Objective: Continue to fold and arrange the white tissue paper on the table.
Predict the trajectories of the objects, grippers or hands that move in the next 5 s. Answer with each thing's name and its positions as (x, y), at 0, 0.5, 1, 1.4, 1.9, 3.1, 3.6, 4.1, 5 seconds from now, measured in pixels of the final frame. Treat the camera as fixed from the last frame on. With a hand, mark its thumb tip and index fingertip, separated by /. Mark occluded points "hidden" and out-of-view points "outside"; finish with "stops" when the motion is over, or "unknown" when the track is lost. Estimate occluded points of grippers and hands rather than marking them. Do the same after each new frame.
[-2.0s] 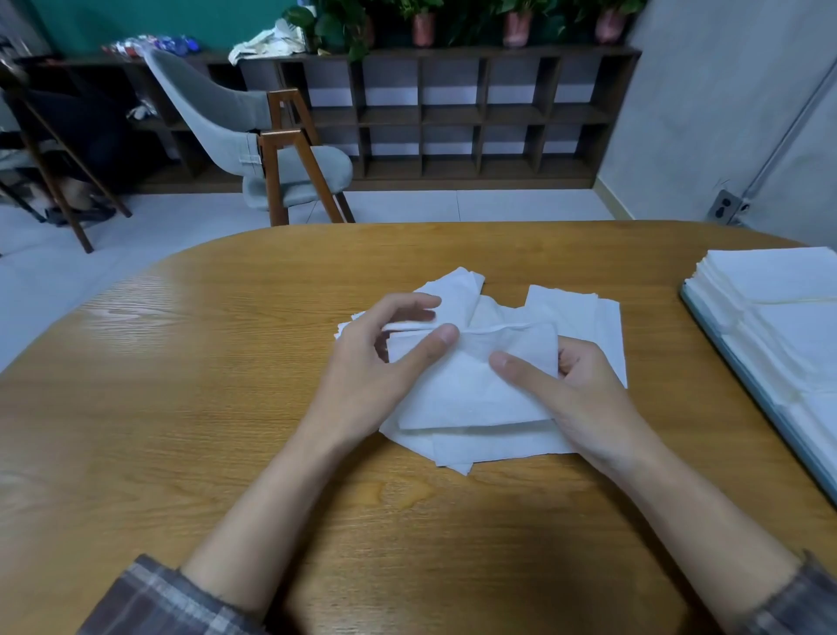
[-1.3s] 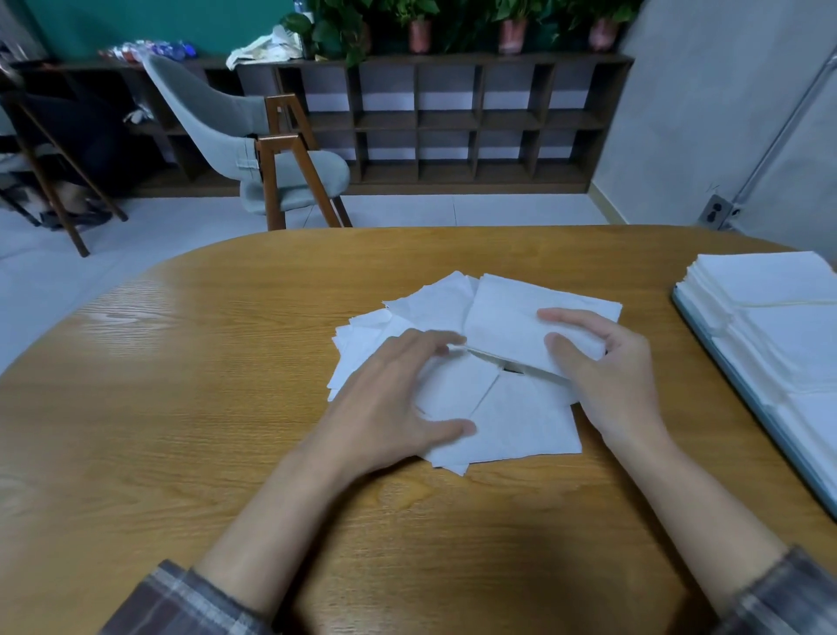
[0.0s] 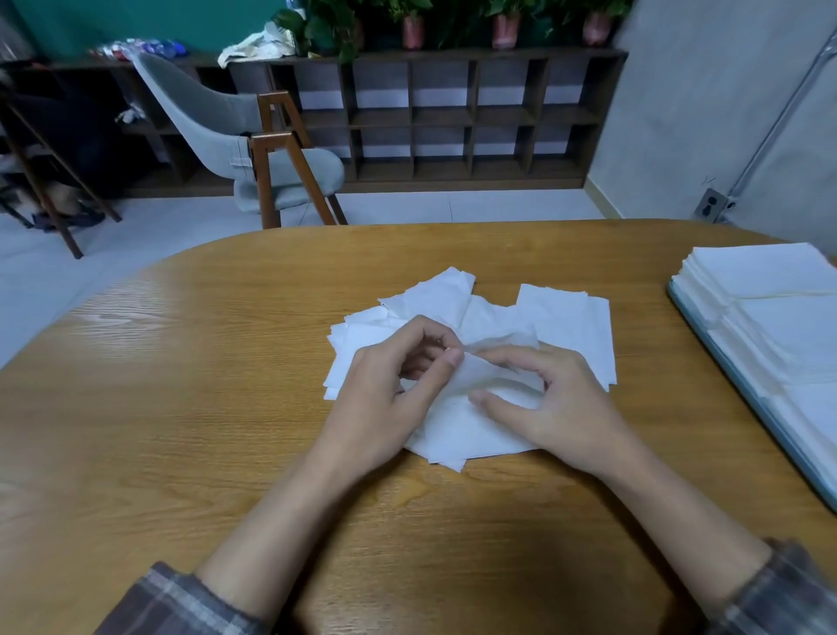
stack of folded white tissues: (504, 360) (467, 374) (468, 380) (475, 369) (518, 339) (473, 380) (480, 377) (479, 372) (511, 343)
left hand: (455, 355)/(457, 358) (437, 344)/(417, 293) (447, 350)/(427, 306) (441, 350)/(429, 308) (495, 463)/(488, 429) (444, 345)/(446, 335) (456, 351)/(441, 325) (449, 355)/(435, 318) (479, 398)/(482, 398)
right hand: (475, 392)/(463, 363) (501, 362)/(480, 349) (491, 361)/(479, 350) (496, 357)/(492, 320) (535, 341)/(525, 324) (498, 372)/(488, 350) (500, 366)/(522, 286) (501, 376)/(488, 355) (541, 350)/(517, 329)

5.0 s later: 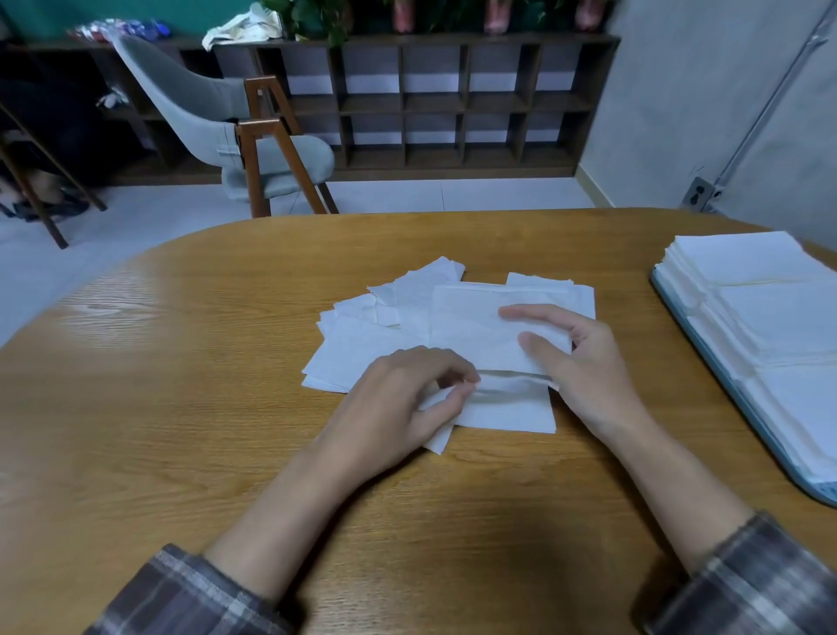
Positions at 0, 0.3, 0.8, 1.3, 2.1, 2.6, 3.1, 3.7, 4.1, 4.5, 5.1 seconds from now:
stack of folded white tissues: (497, 330) (483, 336) (468, 360) (476, 352) (499, 328) (482, 340) (466, 364) (471, 355) (508, 324) (514, 317) (483, 331)
loose pile of white tissues: (412, 343) (412, 343) (412, 343) (412, 343) (412, 343) (412, 343) (412, 343) (412, 343) (422, 355) (428, 360) (429, 359)
white tissue sheet: hidden hidden hidden hidden hidden hidden hidden (403, 411) (420, 396) (422, 400) (442, 390)
left hand: (465, 383)/(467, 384) (438, 344)/(448, 340) (437, 344)/(426, 308) (444, 343)/(427, 292) (470, 408)/(467, 412) (441, 346)/(443, 347) (437, 344)/(427, 318) (439, 347)/(427, 305) (420, 379)/(431, 357) (424, 381)/(436, 365) (441, 356)/(434, 351)
right hand: (526, 337)/(502, 316) (514, 321)/(487, 336) (488, 353)/(483, 316) (497, 344)/(514, 281) (522, 335)/(504, 316) (505, 331)/(482, 339) (483, 361)/(488, 301) (492, 359)/(480, 342) (529, 333)/(515, 307) (535, 327)/(524, 299) (493, 344)/(481, 332)

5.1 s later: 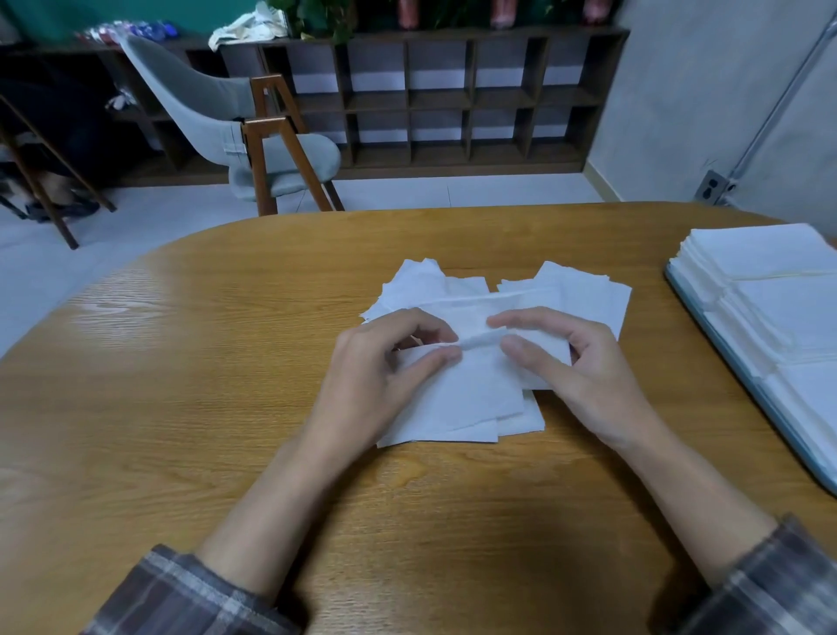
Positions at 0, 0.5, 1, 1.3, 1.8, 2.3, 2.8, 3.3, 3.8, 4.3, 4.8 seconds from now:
stack of folded white tissues: (494, 327) (479, 352) (484, 348) (485, 347) (494, 333) (516, 318) (515, 313) (487, 343) (480, 350) (491, 335) (516, 314)
white tissue sheet: (452, 388) (464, 361) hidden hidden hidden hidden hidden hidden hidden hidden hidden
white tissue sheet: hidden (433, 415) (433, 415) (433, 415) (433, 415) (432, 404) (435, 399) (465, 351) hidden hidden hidden
left hand: (451, 352)/(444, 348) (444, 338)/(434, 307) (446, 330)/(428, 294) (442, 331)/(427, 291) (445, 348)/(432, 289) (447, 381)/(444, 353) (450, 371)/(439, 364) (436, 340)/(427, 307) (447, 340)/(431, 302) (449, 345)/(420, 280) (445, 383)/(438, 369)
right hand: (504, 340)/(491, 329) (502, 343)/(499, 304) (508, 337)/(527, 258) (510, 334)/(503, 313) (516, 337)/(501, 316) (537, 325)/(523, 303) (530, 315)/(519, 298) (516, 325)/(506, 321) (503, 337)/(523, 263) (509, 339)/(497, 315) (538, 321)/(524, 293)

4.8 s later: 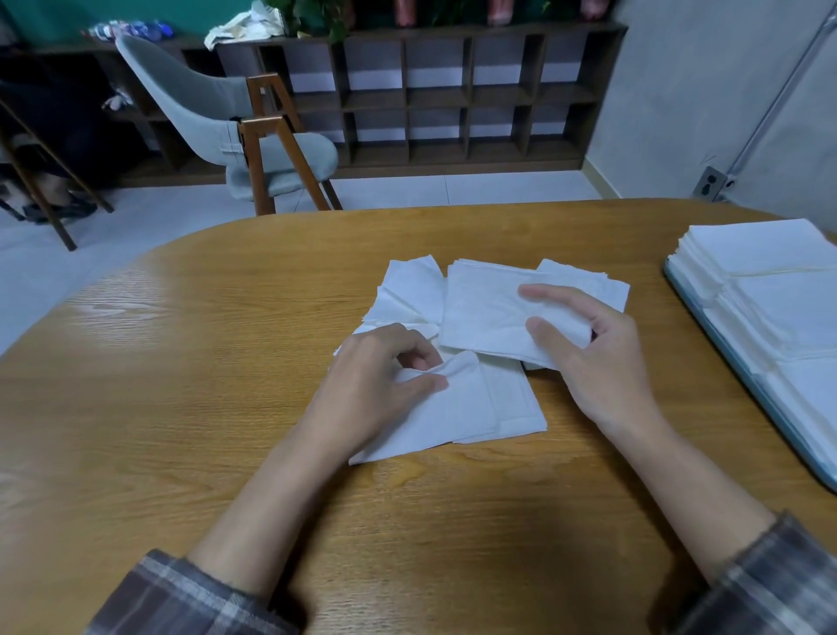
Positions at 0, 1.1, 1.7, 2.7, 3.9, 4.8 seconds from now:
stack of folded white tissues: (514, 313) (467, 369) (483, 343) (505, 323) (505, 324) (523, 304)
white tissue sheet: (425, 407) (461, 375) hidden hidden hidden hidden
white tissue sheet: hidden hidden hidden (478, 380) (471, 386) (449, 350)
left hand: (443, 383)/(435, 369) (450, 345)/(439, 314) (447, 341)/(432, 290) (460, 387)/(462, 391) (449, 401)/(454, 410) (421, 330)/(424, 346)
right hand: (536, 320)/(522, 292) (472, 363)/(484, 276) (507, 332)/(528, 253) (526, 330)/(507, 306) (532, 329)/(507, 308) (539, 321)/(511, 311)

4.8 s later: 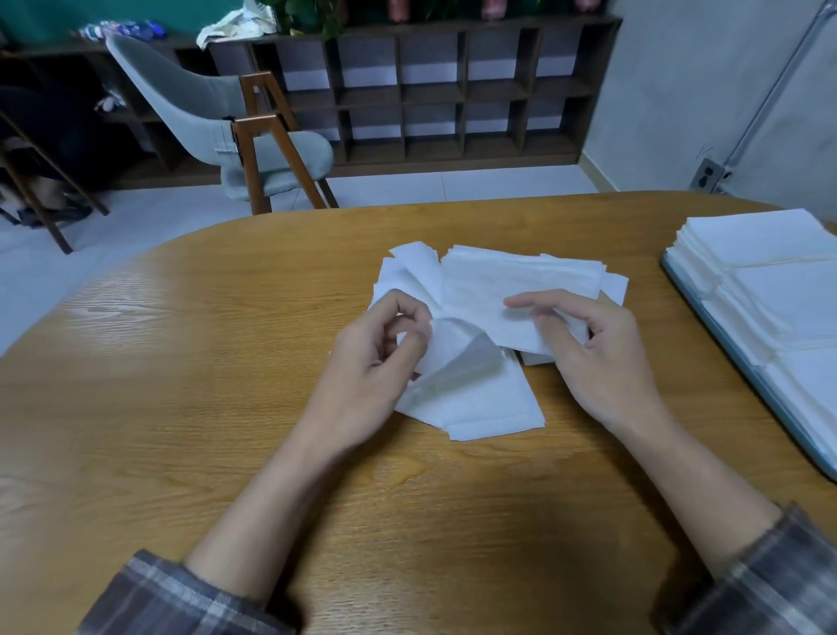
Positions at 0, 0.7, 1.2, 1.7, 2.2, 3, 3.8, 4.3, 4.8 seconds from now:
stack of folded white tissues: (521, 299) (504, 320) (509, 340) (472, 365) (482, 347) (505, 321) (500, 333) (522, 334) (493, 354)
white tissue sheet: (447, 347) (461, 330) (453, 316) (470, 362) hidden hidden hidden hidden hidden
white tissue sheet: (492, 399) (492, 399) (492, 399) (492, 399) (492, 399) (490, 397) (460, 364) (480, 334) (447, 338)
left hand: (418, 327)/(422, 342) (424, 310)/(429, 336) (425, 317)/(417, 304) (453, 349)/(446, 313) (452, 337)/(433, 282) (478, 418)/(475, 403) (455, 338)/(448, 342) (456, 362)/(444, 326) (423, 326)/(422, 324)
right hand: (538, 316)/(509, 306) (504, 330)/(502, 326) (523, 313)/(512, 325) (495, 347)/(479, 327) (502, 330)/(532, 241) (526, 323)/(511, 300) (484, 350)/(490, 340) (518, 305)/(515, 309) (507, 329)/(497, 305)

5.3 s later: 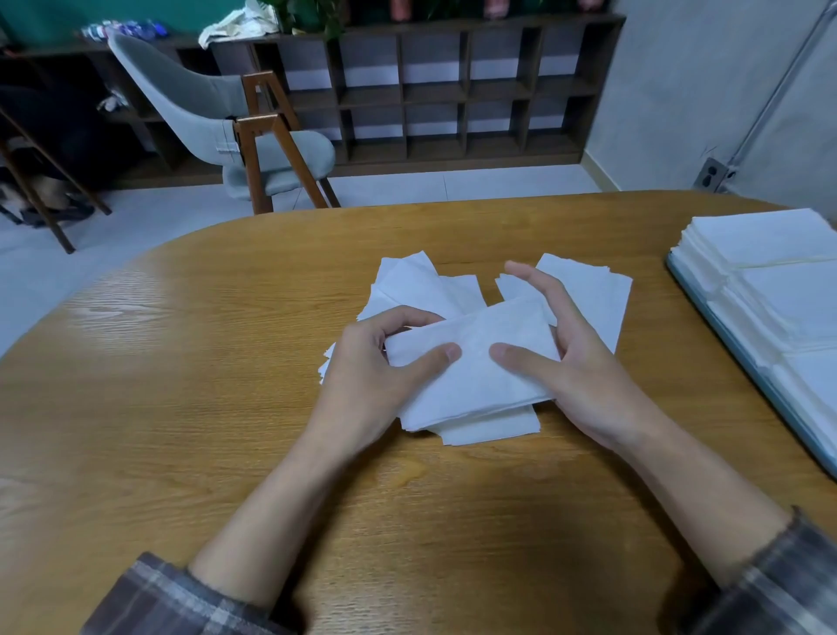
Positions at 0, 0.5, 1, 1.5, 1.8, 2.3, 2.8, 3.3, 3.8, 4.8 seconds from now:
stack of folded white tissues: (471, 365) (486, 338) (508, 320) (505, 323) (503, 327) (502, 328) (507, 313) (518, 336) (473, 360) (494, 331)
white tissue sheet: (489, 426) (489, 426) (489, 426) (491, 402) (491, 404) (490, 406) (489, 345) (488, 336) (469, 356) hidden
left hand: (453, 349)/(446, 334) (452, 344)/(427, 280) (475, 376)/(454, 322) (483, 430)/(483, 429) (457, 441)/(469, 420) (449, 409)/(454, 411) (437, 330)/(439, 338) (472, 372)/(459, 317) (453, 351)/(440, 298) (459, 359)/(449, 312)
right hand: (490, 345)/(509, 260) (511, 326)/(516, 268) (528, 325)/(513, 293) (528, 328)/(513, 297) (525, 330)/(510, 301) (523, 331)/(505, 303) (531, 323)/(504, 311) (522, 315)/(511, 319) (503, 344)/(490, 301) (512, 333)/(494, 319)

